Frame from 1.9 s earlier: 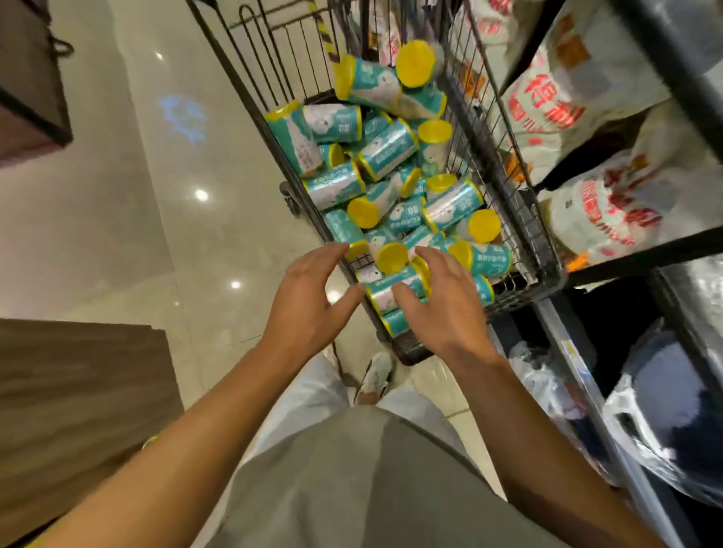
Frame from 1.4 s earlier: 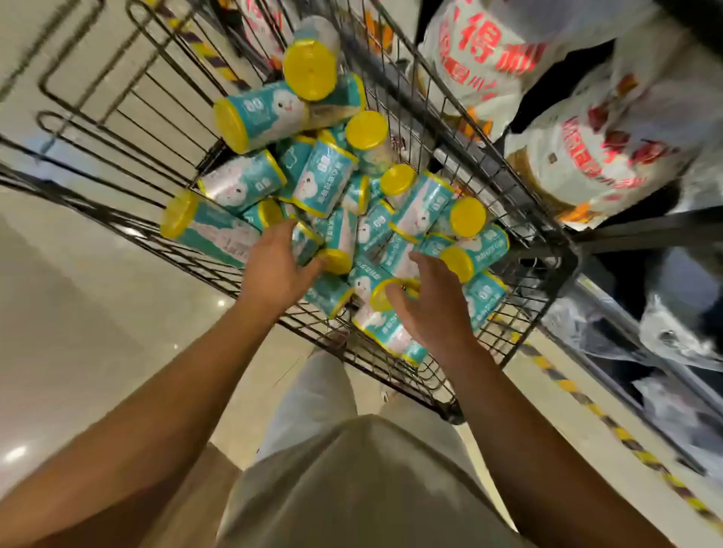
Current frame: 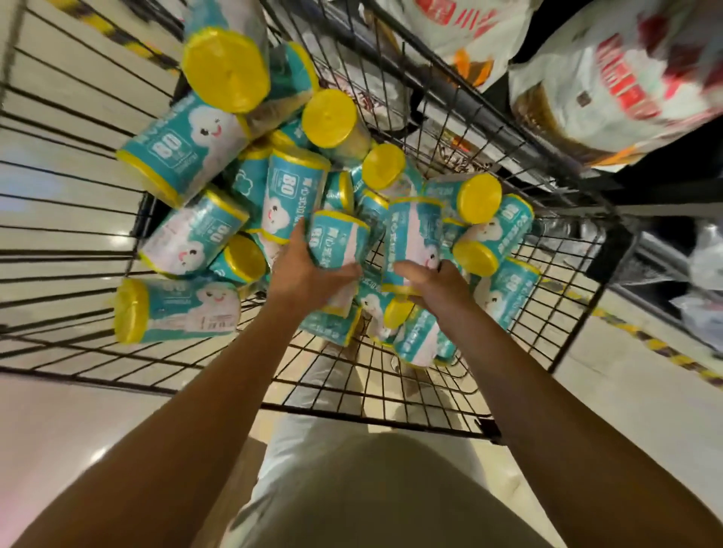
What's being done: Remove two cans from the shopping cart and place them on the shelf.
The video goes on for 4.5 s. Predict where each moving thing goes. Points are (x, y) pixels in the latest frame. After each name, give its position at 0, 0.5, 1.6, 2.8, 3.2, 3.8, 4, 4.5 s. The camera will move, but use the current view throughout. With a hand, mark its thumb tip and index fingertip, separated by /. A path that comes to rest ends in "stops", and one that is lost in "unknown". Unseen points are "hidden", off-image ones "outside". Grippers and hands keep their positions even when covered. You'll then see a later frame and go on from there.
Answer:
teal can with yellow ends: (337, 258) (461, 339) outside outside hidden hidden hidden hidden
teal can with yellow ends: (412, 243) (553, 347) outside outside outside hidden hidden hidden
left hand: (364, 263)/(327, 228) (471, 400)/(452, 292) outside outside unknown
right hand: (388, 257)/(413, 263) (535, 356)/(535, 320) outside outside outside outside unknown

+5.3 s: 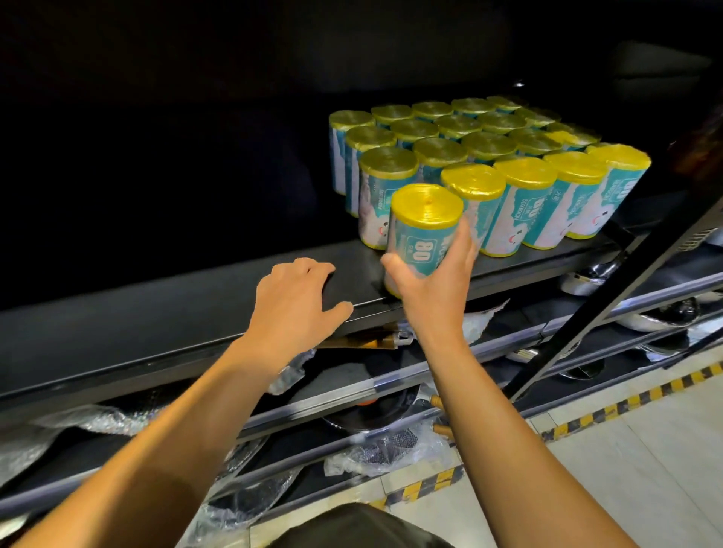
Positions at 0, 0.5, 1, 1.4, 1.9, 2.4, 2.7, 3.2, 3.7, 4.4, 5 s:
teal can with yellow ends: (423, 237) (417, 227) (417, 218) stops
left hand: (351, 301)/(331, 260) (350, 319)/(334, 273) (342, 335)/(328, 288) (290, 538)/(264, 471) outside unknown
right hand: (383, 257)/(456, 216) (396, 265)/(444, 235) (386, 338)/(420, 302) (331, 531)/(354, 458) outside unknown

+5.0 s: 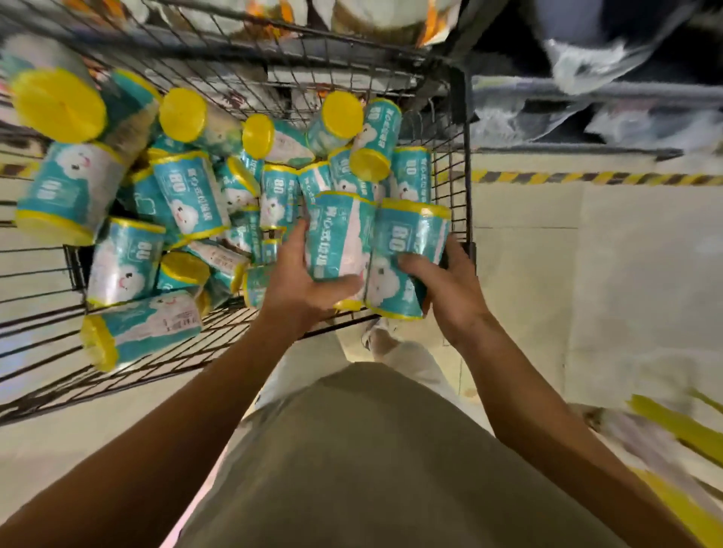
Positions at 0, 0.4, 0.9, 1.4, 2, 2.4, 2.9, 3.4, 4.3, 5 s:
teal can with yellow ends: (340, 246) (590, 284) outside outside outside outside outside outside outside hidden
teal can with yellow ends: (406, 258) (637, 322) outside outside outside outside hidden hidden hidden hidden
left hand: (357, 284)/(334, 230) (595, 341)/(573, 230) outside outside outside outside unknown
right hand: (395, 264)/(406, 238) (613, 319)/(634, 291) outside outside outside outside outside unknown

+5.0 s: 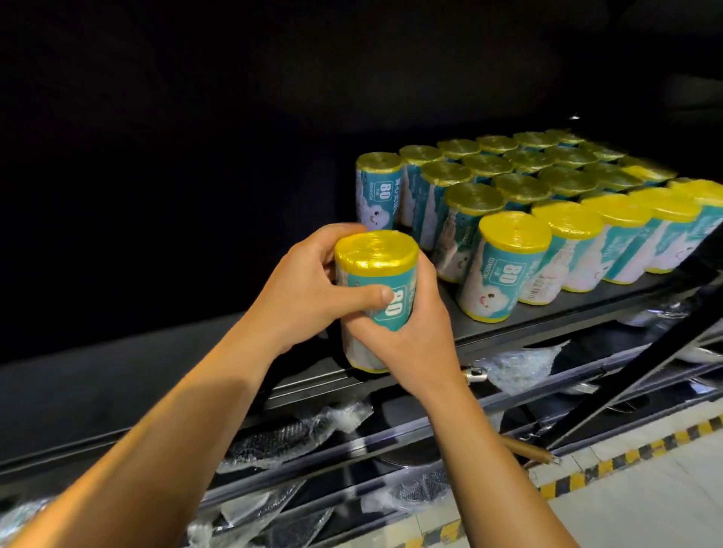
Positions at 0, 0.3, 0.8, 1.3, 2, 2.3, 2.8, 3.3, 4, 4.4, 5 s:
teal can with yellow ends: (376, 296) (378, 255) (395, 224) (398, 215) (396, 199) stops
left hand: (387, 298)/(370, 233) (393, 257)/(368, 198) (407, 223)/(380, 173) (410, 216)/(375, 171) outside/(295, 507) outside unknown
right hand: (349, 314)/(386, 246) (374, 316)/(414, 265) (392, 344)/(407, 305) (392, 345)/(406, 310) (363, 540)/(355, 475) outside unknown

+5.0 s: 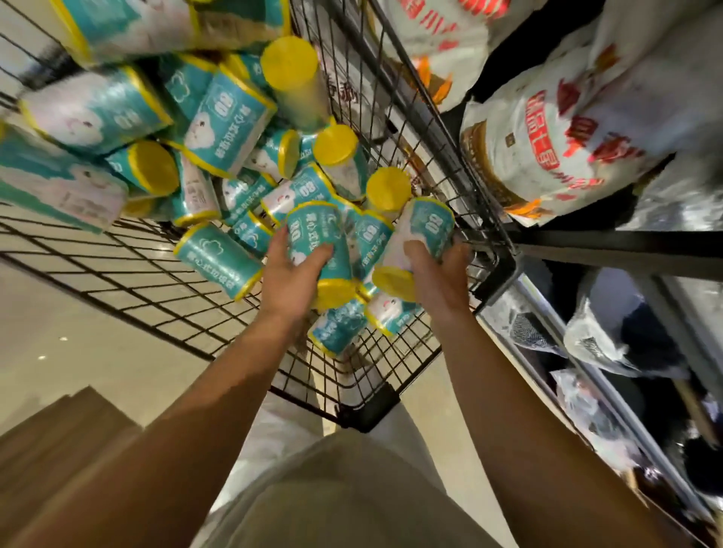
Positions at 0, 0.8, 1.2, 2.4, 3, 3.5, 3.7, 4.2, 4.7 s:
teal can with yellow ends: (320, 251) outside outside outside outside outside outside outside outside
teal can with yellow ends: (413, 249) outside outside outside outside outside outside outside outside
left hand: (328, 246)/(286, 223) outside/(475, 536) outside outside outside outside outside outside outside
right hand: (408, 244)/(441, 228) outside outside outside outside outside outside outside outside

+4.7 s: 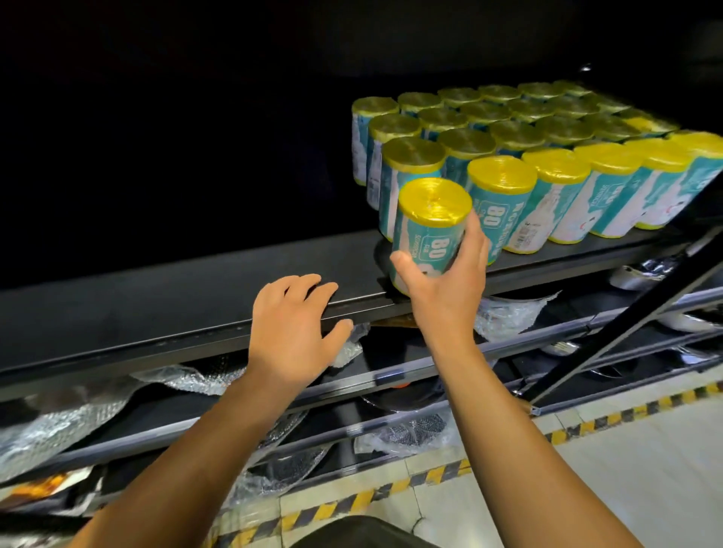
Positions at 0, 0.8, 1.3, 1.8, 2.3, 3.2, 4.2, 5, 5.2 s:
teal can with yellow ends: (430, 234) (432, 221) (439, 219) (439, 219) hidden hidden hidden hidden hidden
left hand: (345, 320)/(324, 297) (342, 341)/(326, 293) (345, 349)/(326, 295) (317, 491)/(272, 446) outside outside outside outside outside
right hand: (394, 252)/(461, 209) (410, 254)/(464, 227) (405, 297)/(455, 264) (334, 468)/(340, 403) outside outside outside outside outside

